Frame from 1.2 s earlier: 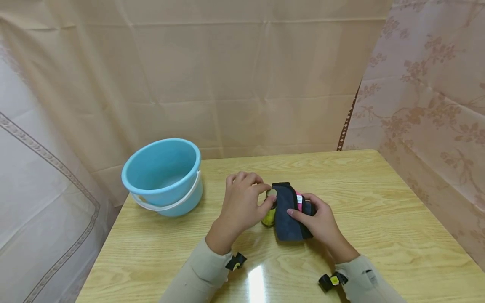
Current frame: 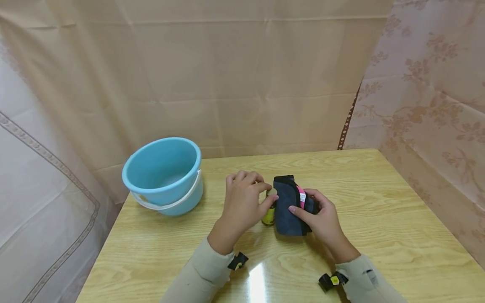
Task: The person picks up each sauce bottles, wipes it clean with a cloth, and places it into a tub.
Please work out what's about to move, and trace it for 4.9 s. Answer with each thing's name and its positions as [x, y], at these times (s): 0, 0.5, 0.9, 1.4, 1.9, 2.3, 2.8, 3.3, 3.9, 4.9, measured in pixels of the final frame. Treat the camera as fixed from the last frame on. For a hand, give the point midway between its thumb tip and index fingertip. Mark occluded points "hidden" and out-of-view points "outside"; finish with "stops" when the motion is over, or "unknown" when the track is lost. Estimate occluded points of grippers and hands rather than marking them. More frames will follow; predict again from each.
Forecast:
dark navy folded cloth: [292, 206] [291, 209] [290, 213] [292, 207] [291, 209] [289, 212] [289, 217] [290, 206] [290, 211] [289, 210]

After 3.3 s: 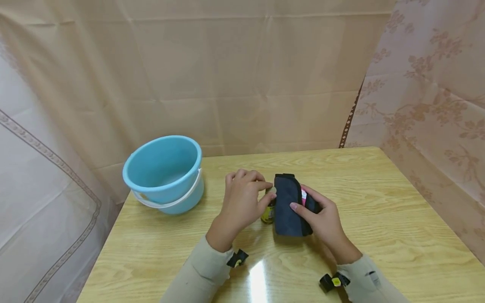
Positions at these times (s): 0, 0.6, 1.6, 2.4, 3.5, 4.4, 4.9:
dark navy folded cloth: [292, 205] [291, 210] [290, 209] [289, 213] [291, 209] [291, 218] [292, 217]
right hand: [296, 194] [292, 198] [295, 197] [290, 201] [294, 196] [290, 206] [291, 202]

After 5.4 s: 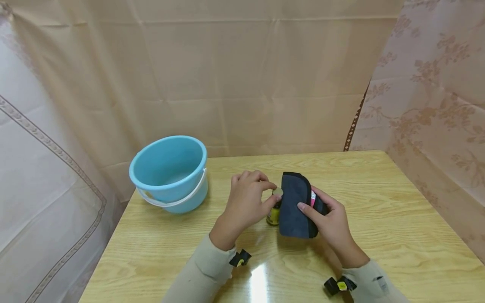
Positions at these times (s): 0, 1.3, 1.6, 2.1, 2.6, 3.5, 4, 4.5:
dark navy folded cloth: [299, 205] [297, 215] [299, 207] [297, 216] [300, 216] [306, 211] [307, 210] [309, 207]
sauce bottle with yellow label: [274, 209] [276, 208] [277, 210] [277, 209] [278, 202] [274, 188] stops
left hand: [280, 194] [280, 194] [280, 195] [280, 196] [281, 189] [268, 174] [244, 191] [240, 196]
right hand: [303, 195] [297, 201] [302, 195] [297, 202] [300, 201] [307, 198] [308, 197] [311, 194]

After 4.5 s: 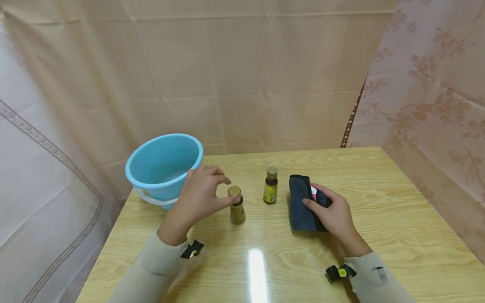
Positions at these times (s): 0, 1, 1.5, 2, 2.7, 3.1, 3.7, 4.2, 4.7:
dark navy folded cloth: [306, 204] [305, 204] [303, 205] [289, 211] [284, 212] [283, 214] [283, 223] [284, 226] [285, 216]
brown sauce bottle with gold cap: [236, 206] [241, 208] [254, 211] [255, 212] stops
left hand: [236, 193] [243, 196] [255, 198] [261, 199] [264, 198] stops
right hand: [307, 191] [307, 190] [306, 192] [294, 198] [289, 199] [285, 202] [281, 209] [281, 211] [288, 202]

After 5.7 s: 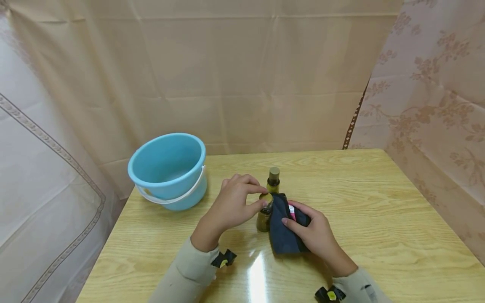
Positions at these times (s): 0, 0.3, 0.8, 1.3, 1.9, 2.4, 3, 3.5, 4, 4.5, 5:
right hand: [285, 210] [284, 213] [284, 211] [290, 205] [293, 204] [286, 210] [285, 214] [286, 211] [293, 204] [293, 204] [287, 210]

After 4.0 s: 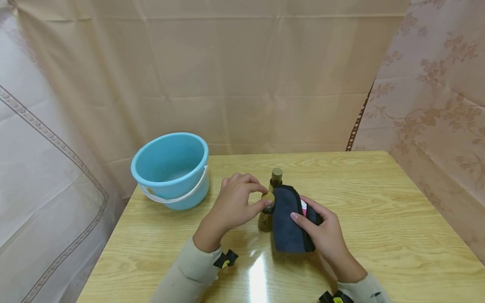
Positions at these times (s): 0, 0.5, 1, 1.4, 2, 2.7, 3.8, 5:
dark navy folded cloth: [293, 220] [292, 218] [290, 225] [290, 231] [291, 223] [291, 220] [290, 232] [293, 220]
right hand: [295, 205] [295, 205] [289, 211] [287, 215] [292, 207] [292, 207] [287, 217] [297, 206]

